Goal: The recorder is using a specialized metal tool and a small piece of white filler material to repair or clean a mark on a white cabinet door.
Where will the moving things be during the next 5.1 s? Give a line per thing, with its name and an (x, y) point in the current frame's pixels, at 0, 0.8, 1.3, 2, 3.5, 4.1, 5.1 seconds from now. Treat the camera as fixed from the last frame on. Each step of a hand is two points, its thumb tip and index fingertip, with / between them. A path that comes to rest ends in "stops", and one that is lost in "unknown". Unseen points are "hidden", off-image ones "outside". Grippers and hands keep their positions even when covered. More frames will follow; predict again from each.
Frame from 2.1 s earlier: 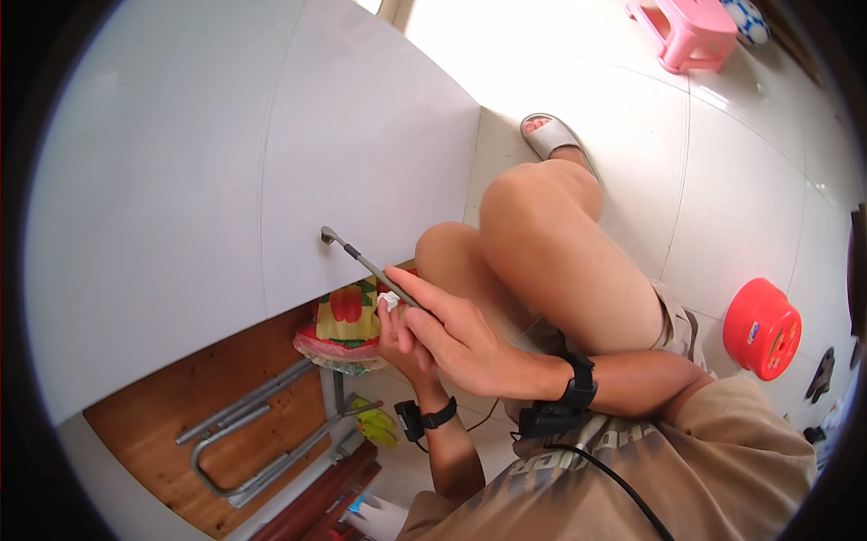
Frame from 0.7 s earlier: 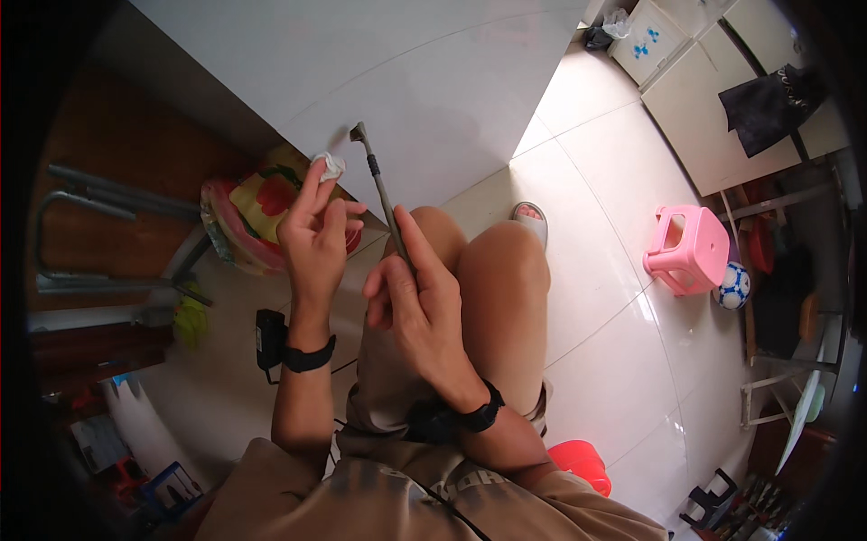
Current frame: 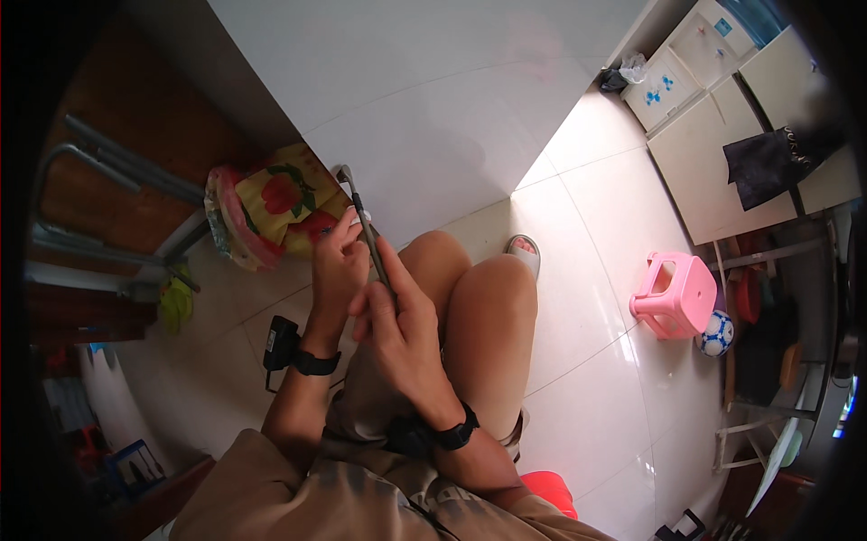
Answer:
gray metal scraper tool: (366, 227) (411, 207) (365, 233) (398, 231) (403, 217) (409, 213) (402, 208)
small crumpled white wad: (359, 218) (357, 169) (337, 227) (336, 191) (339, 207) stops
left hand: (357, 244)/(361, 213) (350, 202)/(348, 160) (334, 247)/(337, 219) (333, 215)/(332, 182) (335, 231)/(335, 202) stops
right hand: (375, 288)/(382, 239) (418, 272)/(430, 226) (375, 284)/(380, 239) (399, 272)/(405, 234) (400, 260)/(417, 213) (398, 259)/(424, 206) (385, 266)/(422, 207)

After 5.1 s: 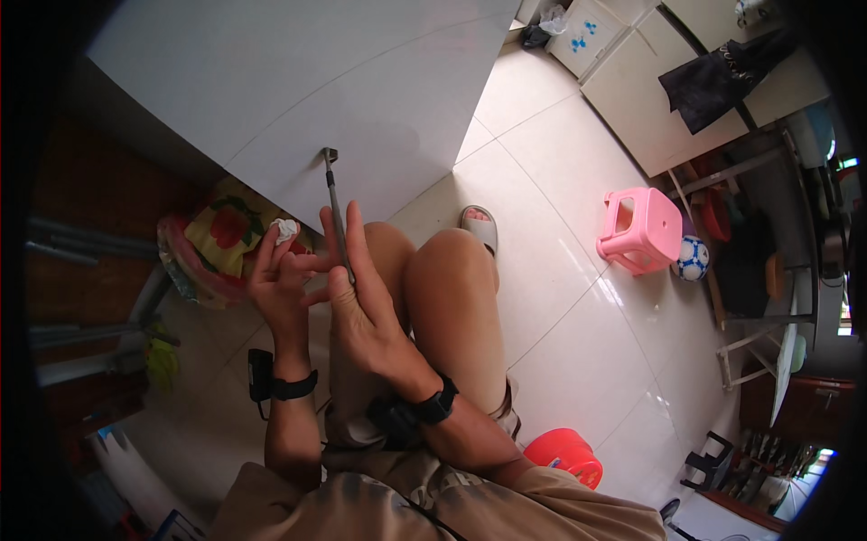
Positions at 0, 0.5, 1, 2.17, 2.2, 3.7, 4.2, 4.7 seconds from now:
gray metal scraper tool: (336, 212) (355, 205) (369, 203) (430, 145) (426, 139) (439, 142) (452, 130) (435, 139)
small crumpled white wad: (284, 230) (292, 221) (300, 183) (284, 235) (284, 233) (364, 172) (320, 226) (330, 194)
left hand: (289, 251)/(276, 225) (294, 243)/(289, 214) (300, 208)/(295, 174) (287, 256)/(282, 227) (285, 256)/(280, 227) (363, 190)/(363, 164) (323, 248)/(315, 223) (333, 217)/(322, 189)
right hand: (333, 273)/(357, 206) (358, 253)/(388, 194) (383, 249)/(397, 196) (471, 151)/(447, 143) (455, 139)/(438, 136) (468, 147)/(446, 135) (474, 142)/(446, 125) (447, 152)/(414, 161)

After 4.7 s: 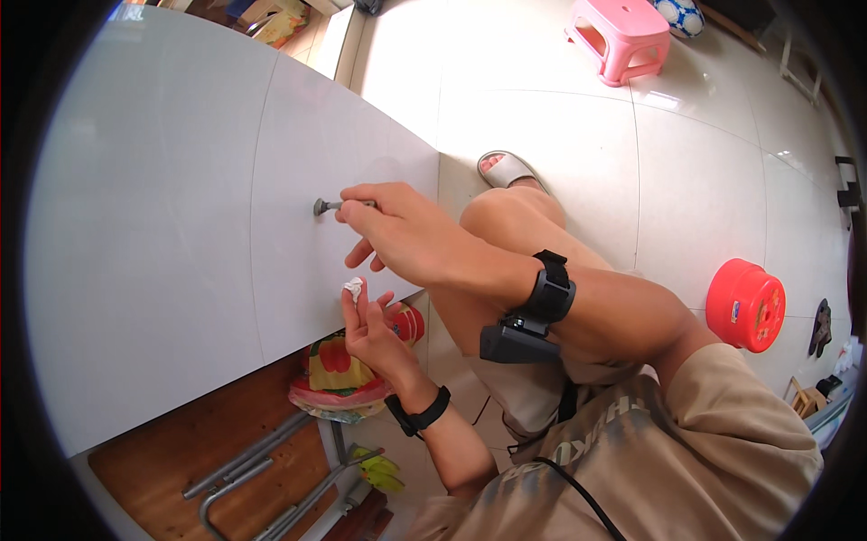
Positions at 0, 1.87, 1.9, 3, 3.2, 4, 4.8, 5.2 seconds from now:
gray metal scraper tool: (340, 206) (375, 133) (371, 136) (338, 165) (339, 191) (356, 177) (342, 148) (338, 146)
small crumpled white wad: (354, 287) (324, 199) (331, 206) (346, 279) (344, 278) (354, 274) (369, 286) (317, 236)
left hand: (370, 301)/(348, 287) (341, 218)/(325, 197) (348, 219)/(334, 197) (362, 291)/(345, 278) (362, 291)/(340, 278) (370, 290)/(345, 272) (389, 303)/(362, 281) (331, 251)/(310, 232)
right hand: (352, 208)/(352, 229) (396, 134)/(373, 151) (395, 134)/(374, 145) (351, 173)/(338, 166) (347, 204)/(339, 194) (345, 178)/(349, 198) (342, 148)/(333, 177) (351, 143)/(337, 167)

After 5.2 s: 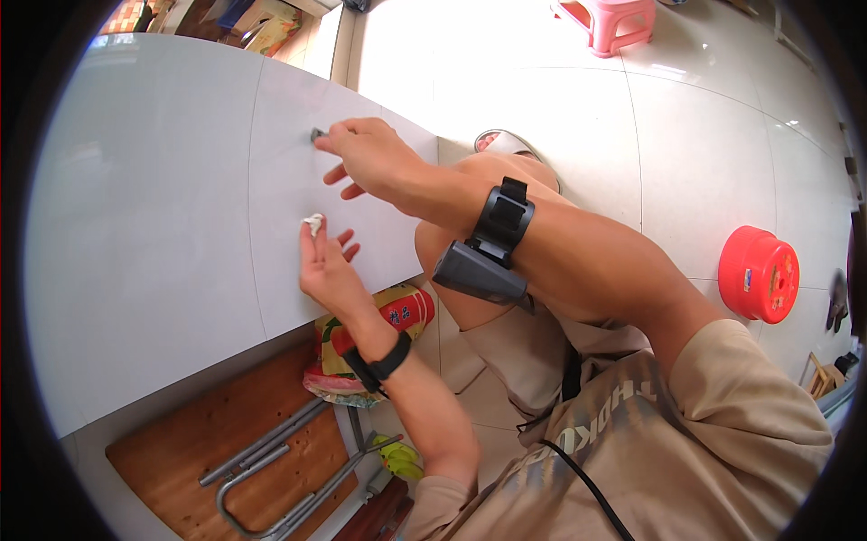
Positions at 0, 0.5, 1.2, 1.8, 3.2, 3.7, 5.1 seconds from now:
gray metal scraper tool: (321, 135) (367, 101) (366, 104) (322, 196) (311, 299) (319, 309) (329, 243)
small crumpled white wad: (313, 223) (313, 138) (375, 263) (391, 305) (345, 297) (321, 324) (318, 296)
left hand: (327, 236)/(307, 220) (323, 143)/(314, 132) (387, 272)/(370, 262) (405, 318)/(386, 307) (359, 331)/(347, 318) (338, 329)/(324, 315) (343, 310)/(315, 298)
right hand: (332, 131)/(323, 156) (399, 92)/(378, 107) (394, 93)/(368, 118) (338, 184)/(335, 221) (348, 333)/(329, 313) (338, 334)/(323, 317) (335, 241)/(333, 242)

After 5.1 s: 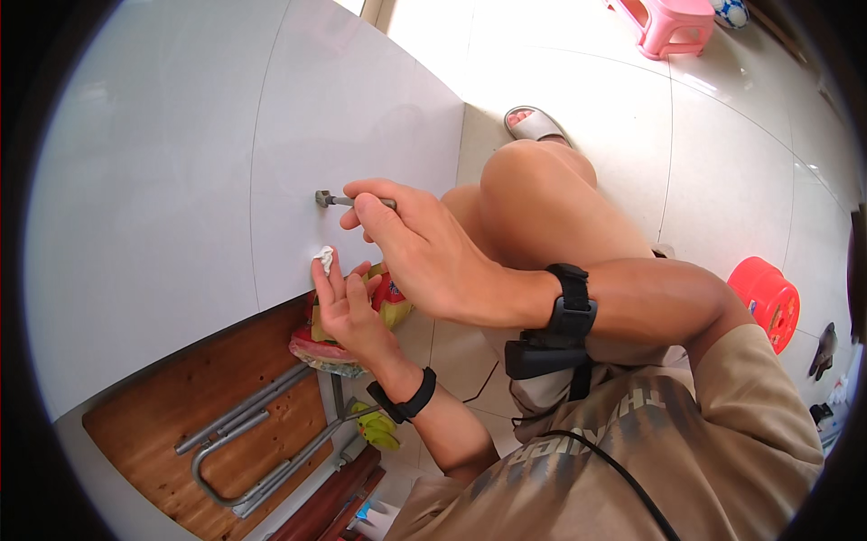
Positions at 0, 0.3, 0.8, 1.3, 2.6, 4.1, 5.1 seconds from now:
gray metal scraper tool: (352, 202) (355, 200) (348, 187) (357, 175) (355, 147) (341, 290) (340, 235)
small crumpled white wad: (324, 257) (316, 251) (344, 247) (322, 232) (390, 268) (378, 270) (340, 257)
left hand: (351, 276)/(319, 258) (348, 269)/(312, 254) (371, 266)/(337, 249) (350, 249)/(315, 233) (406, 274)/(389, 262) (389, 290)/(369, 272) (350, 270)/(335, 253)
right hand: (363, 201)/(354, 199) (365, 200)/(356, 199) (359, 195)/(346, 182) (376, 168)/(365, 180) (353, 154)/(354, 149) (355, 328)/(368, 317) (367, 267)/(344, 246)

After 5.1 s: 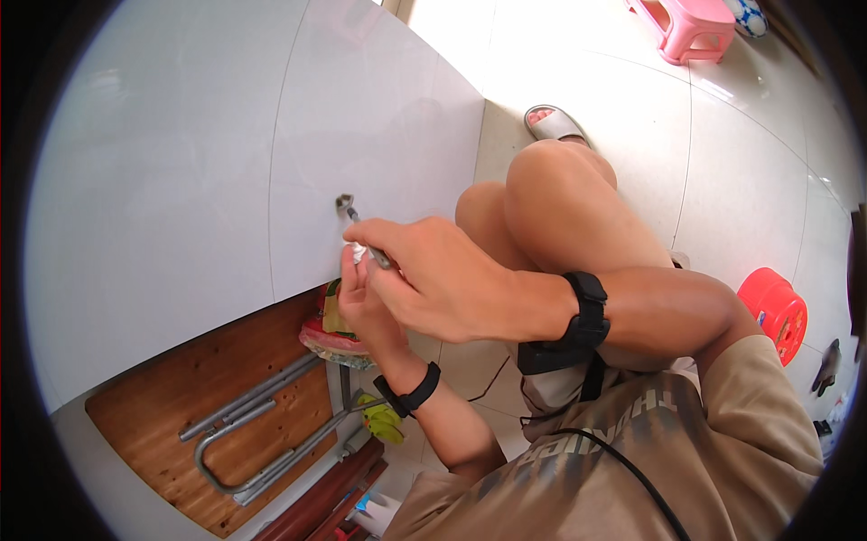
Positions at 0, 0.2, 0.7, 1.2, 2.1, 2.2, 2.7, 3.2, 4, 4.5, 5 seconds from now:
gray metal scraper tool: (360, 230) (355, 227) (366, 199) (363, 186) (369, 154) (372, 160) (384, 153) (366, 177) (353, 241) (362, 247) (362, 224)
small crumpled white wad: (356, 252) (352, 252) (341, 254) (387, 252) (368, 229) (364, 232) (328, 173) hidden hidden (373, 301) (379, 300)
left hand: (366, 265)/(350, 247) (411, 264)/(400, 246) (366, 275)/(333, 254) (407, 265)/(382, 249) (392, 249)/(364, 229) (389, 248)/(360, 230) (351, 193)/(321, 173) (393, 231)/(379, 216) (387, 271)/(381, 254) (363, 327)/(352, 304) (382, 305)/(368, 271)
right hand: (387, 264)/(364, 242) (387, 259)/(358, 239) (388, 219)/(372, 204) (390, 208)/(369, 189) (389, 176)/(370, 166) (391, 182)/(374, 174) (398, 164)/(382, 160) (384, 194)/(367, 185) (381, 275)/(357, 263) (380, 277)/(362, 258) (373, 279)/(368, 247)

